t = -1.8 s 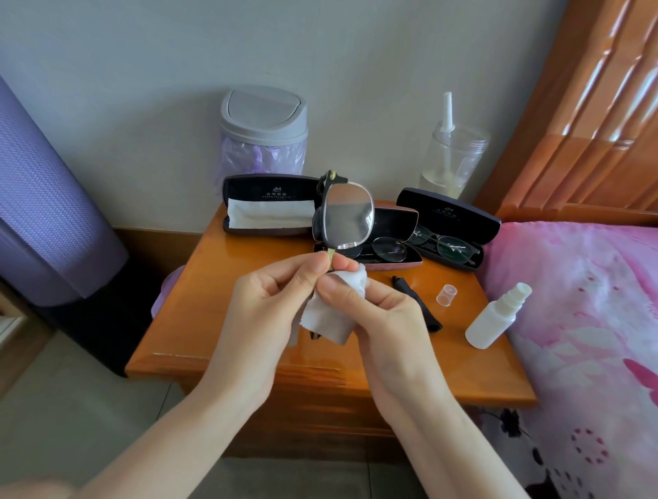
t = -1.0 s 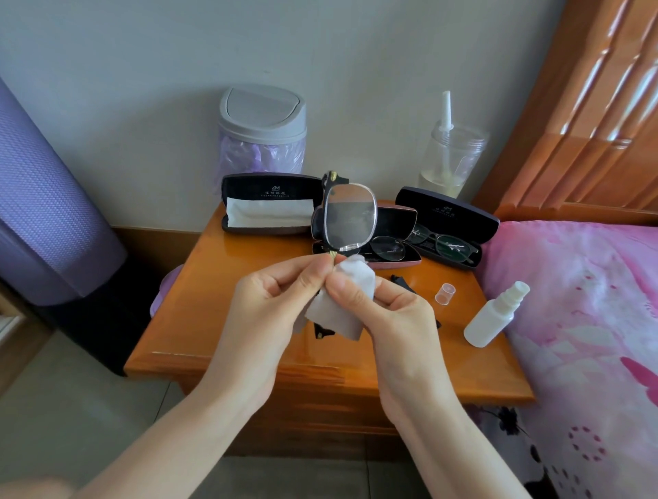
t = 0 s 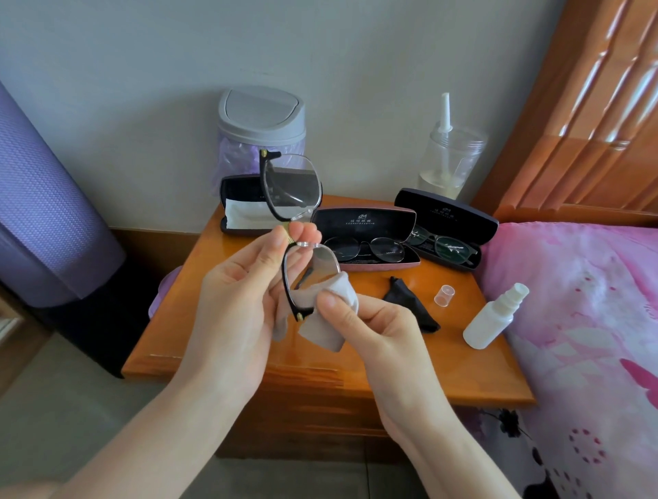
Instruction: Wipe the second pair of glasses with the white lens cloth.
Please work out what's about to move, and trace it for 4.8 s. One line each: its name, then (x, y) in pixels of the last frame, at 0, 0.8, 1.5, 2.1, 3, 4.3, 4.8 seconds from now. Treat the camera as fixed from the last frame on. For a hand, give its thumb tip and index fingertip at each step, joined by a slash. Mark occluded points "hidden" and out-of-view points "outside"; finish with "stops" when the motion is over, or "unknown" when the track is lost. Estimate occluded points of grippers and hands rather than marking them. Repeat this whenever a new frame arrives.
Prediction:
black and gold half-rim glasses: (292, 233) (308, 241) (315, 246) (323, 250) (336, 253) (303, 236) (339, 281)
white lens cloth: (326, 310) (332, 304) (328, 308) (334, 310) (340, 297) (367, 279) (397, 274)
left hand: (280, 236)/(312, 227) (296, 245)/(324, 242) (301, 248)/(332, 247) (313, 253)/(342, 257) (324, 261)/(351, 254) (290, 235)/(324, 238) (333, 273)/(356, 293)
right hand: (325, 299)/(297, 303) (310, 314)/(307, 303) (310, 321)/(302, 310) (313, 321)/(305, 307) (334, 281)/(313, 273) (388, 263)/(364, 284) (414, 244)/(371, 271)

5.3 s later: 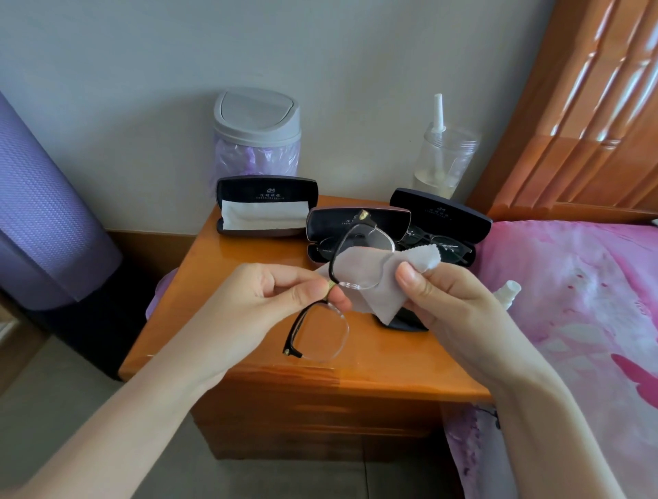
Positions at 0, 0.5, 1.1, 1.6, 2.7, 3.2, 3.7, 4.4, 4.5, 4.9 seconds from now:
black and gold half-rim glasses: (333, 288) (347, 292) (350, 289) (344, 280) (349, 287) (350, 296) (353, 295) (350, 291) (360, 284) (356, 285)
white lens cloth: (378, 278) (380, 272) (367, 272) (371, 271) (351, 270) (353, 258) (359, 275) (367, 267) (375, 260) (374, 258)
left hand: (331, 280)/(355, 299) (350, 287)/(364, 281) (353, 288)/(366, 272) (340, 275)/(347, 255) (357, 290)/(361, 257) (357, 287)/(360, 250) (355, 291)/(367, 262) (330, 265)/(328, 238) (327, 261)/(305, 239) (357, 285)/(371, 266)
right hand: (398, 247)/(369, 288) (377, 271)/(368, 271) (369, 275)/(359, 258) (398, 251)/(357, 263) (369, 248)/(379, 226) (361, 260)/(396, 244) (359, 278)/(340, 277) (375, 267)/(353, 264) (384, 265)/(364, 261) (380, 262)/(359, 258)

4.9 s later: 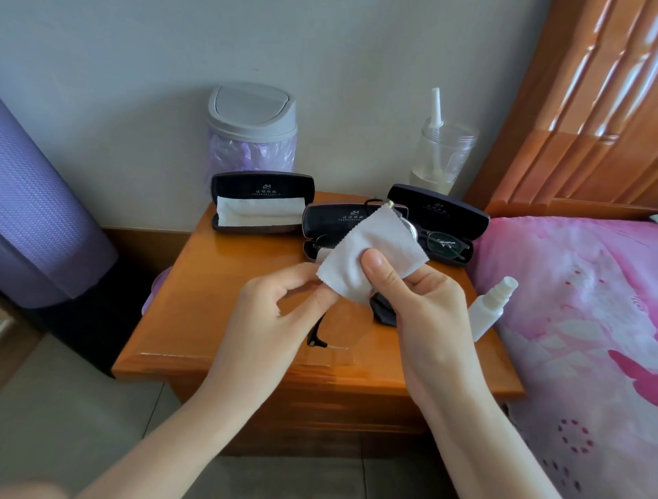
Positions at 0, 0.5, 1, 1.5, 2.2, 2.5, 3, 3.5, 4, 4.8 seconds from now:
black and gold half-rim glasses: (351, 282) (351, 283) (350, 292) (360, 294) (350, 288) (358, 292) (356, 289) (349, 283) (350, 281) (355, 293)
white lens cloth: (369, 254) (363, 270) (376, 256) (383, 258) (368, 269) (383, 252) (389, 249) (365, 280) (381, 255) (372, 255)
left hand: (352, 281)/(366, 262) (347, 288)/(363, 266) (352, 290)/(373, 284) (358, 295)/(374, 293) (357, 288)/(368, 277) (356, 298)/(371, 289) (353, 292)/(371, 294) (342, 285)/(364, 268) (346, 282)/(367, 281) (354, 298)/(372, 291)
right hand: (375, 258)/(354, 254) (361, 275)/(355, 258) (381, 250)/(360, 252) (393, 235)/(367, 237) (364, 266)/(356, 271) (401, 236)/(371, 237) (399, 242)/(374, 238) (363, 284)/(356, 287) (401, 242)/(370, 249) (379, 245)/(360, 239)

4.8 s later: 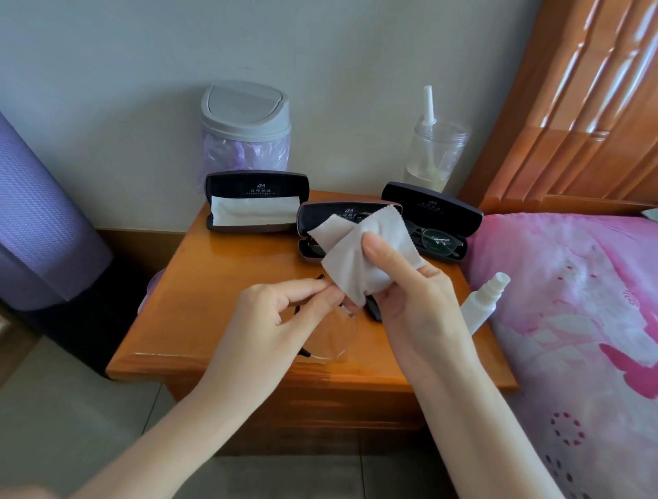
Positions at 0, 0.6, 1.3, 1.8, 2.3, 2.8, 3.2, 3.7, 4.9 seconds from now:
black and gold half-rim glasses: (347, 290) (348, 290) (338, 287) (347, 285) (347, 296) (341, 281) (327, 272) (336, 272) (333, 280)
white lens cloth: (364, 252) (371, 255) (357, 267) (380, 285) (372, 254) (380, 245) (363, 258) (357, 275) (348, 266)
left hand: (346, 295)/(364, 288) (345, 296)/(362, 287) (335, 288)/(355, 272) (339, 286)/(359, 285) (349, 297)/(369, 298) (332, 277)/(354, 282) (318, 268)/(334, 256) (325, 273)/(342, 260) (324, 280)/(343, 263)
right hand: (370, 242)/(353, 236) (379, 242)/(361, 234) (347, 265)/(341, 266) (373, 294)/(364, 286) (370, 247)/(357, 251) (407, 235)/(373, 226) (371, 255)/(343, 261) (354, 282)/(353, 273) (338, 270)/(333, 270)

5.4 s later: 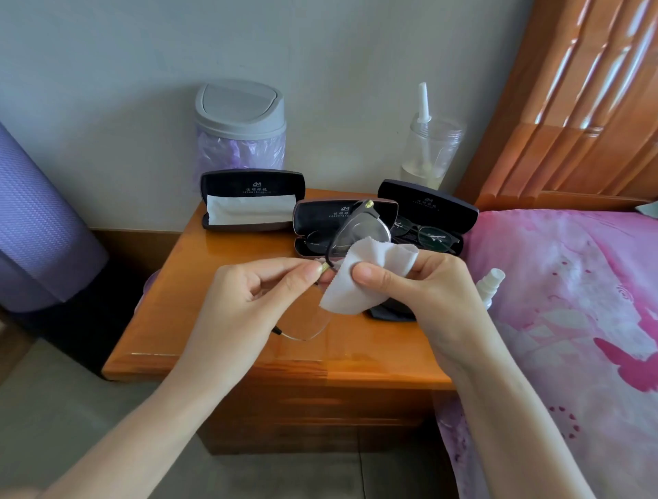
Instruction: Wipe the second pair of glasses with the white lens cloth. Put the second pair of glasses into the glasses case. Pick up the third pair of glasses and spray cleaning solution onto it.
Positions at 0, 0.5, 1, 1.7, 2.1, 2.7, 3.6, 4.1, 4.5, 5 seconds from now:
black and gold half-rim glasses: (327, 270) (300, 256) (309, 273) (322, 247) (309, 245) (252, 231) (246, 207) (248, 206) (250, 208) (255, 208)
white lens cloth: (365, 273) (353, 317) stops
left hand: (320, 267)/(339, 264) (290, 248)/(312, 260) (302, 267)/(321, 274) (238, 211)/(260, 210) (232, 226)/(265, 220) (191, 214)/(218, 213) (218, 244)/(217, 224) (229, 249)/(221, 227) (231, 251)/(225, 227) (295, 269)/(300, 245)
right hand: (358, 268)/(358, 277) (341, 289)/(356, 280) (367, 224)/(350, 207) (398, 222)/(385, 215) (382, 223)/(369, 217) (260, 227)/(253, 223) (257, 198)/(255, 200) (265, 201)/(259, 207) (264, 201)/(254, 196) (441, 203)/(429, 200)

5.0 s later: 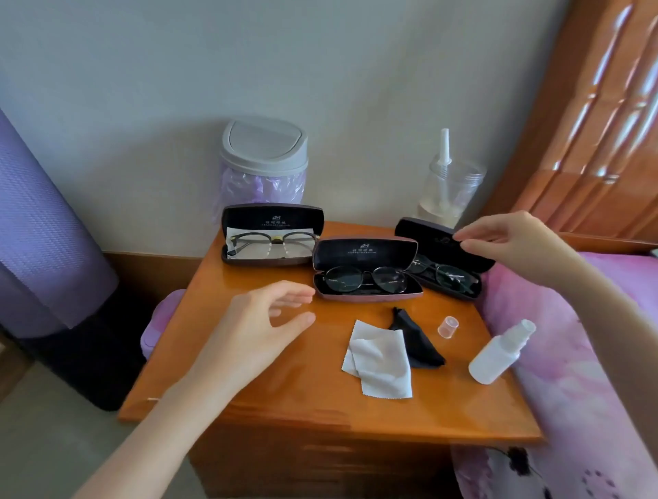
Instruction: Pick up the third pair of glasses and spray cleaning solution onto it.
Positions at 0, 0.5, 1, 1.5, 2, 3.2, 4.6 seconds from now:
dark full-rim glasses: (437, 272) (437, 272) (450, 269) (454, 273) (383, 276) (386, 268) (381, 295)
left hand: (318, 312)/(323, 287) (387, 343)/(394, 312) (387, 347)/(397, 316) (398, 337)/(380, 256) (369, 315)/(346, 260) (352, 302)/(338, 237) (356, 326)/(344, 263)
right hand: (463, 246)/(451, 243) (474, 277)/(467, 268) (492, 270)/(486, 270) (520, 249)/(508, 244) (448, 264)/(425, 262) (476, 249)/(439, 254) (477, 343)/(485, 323)

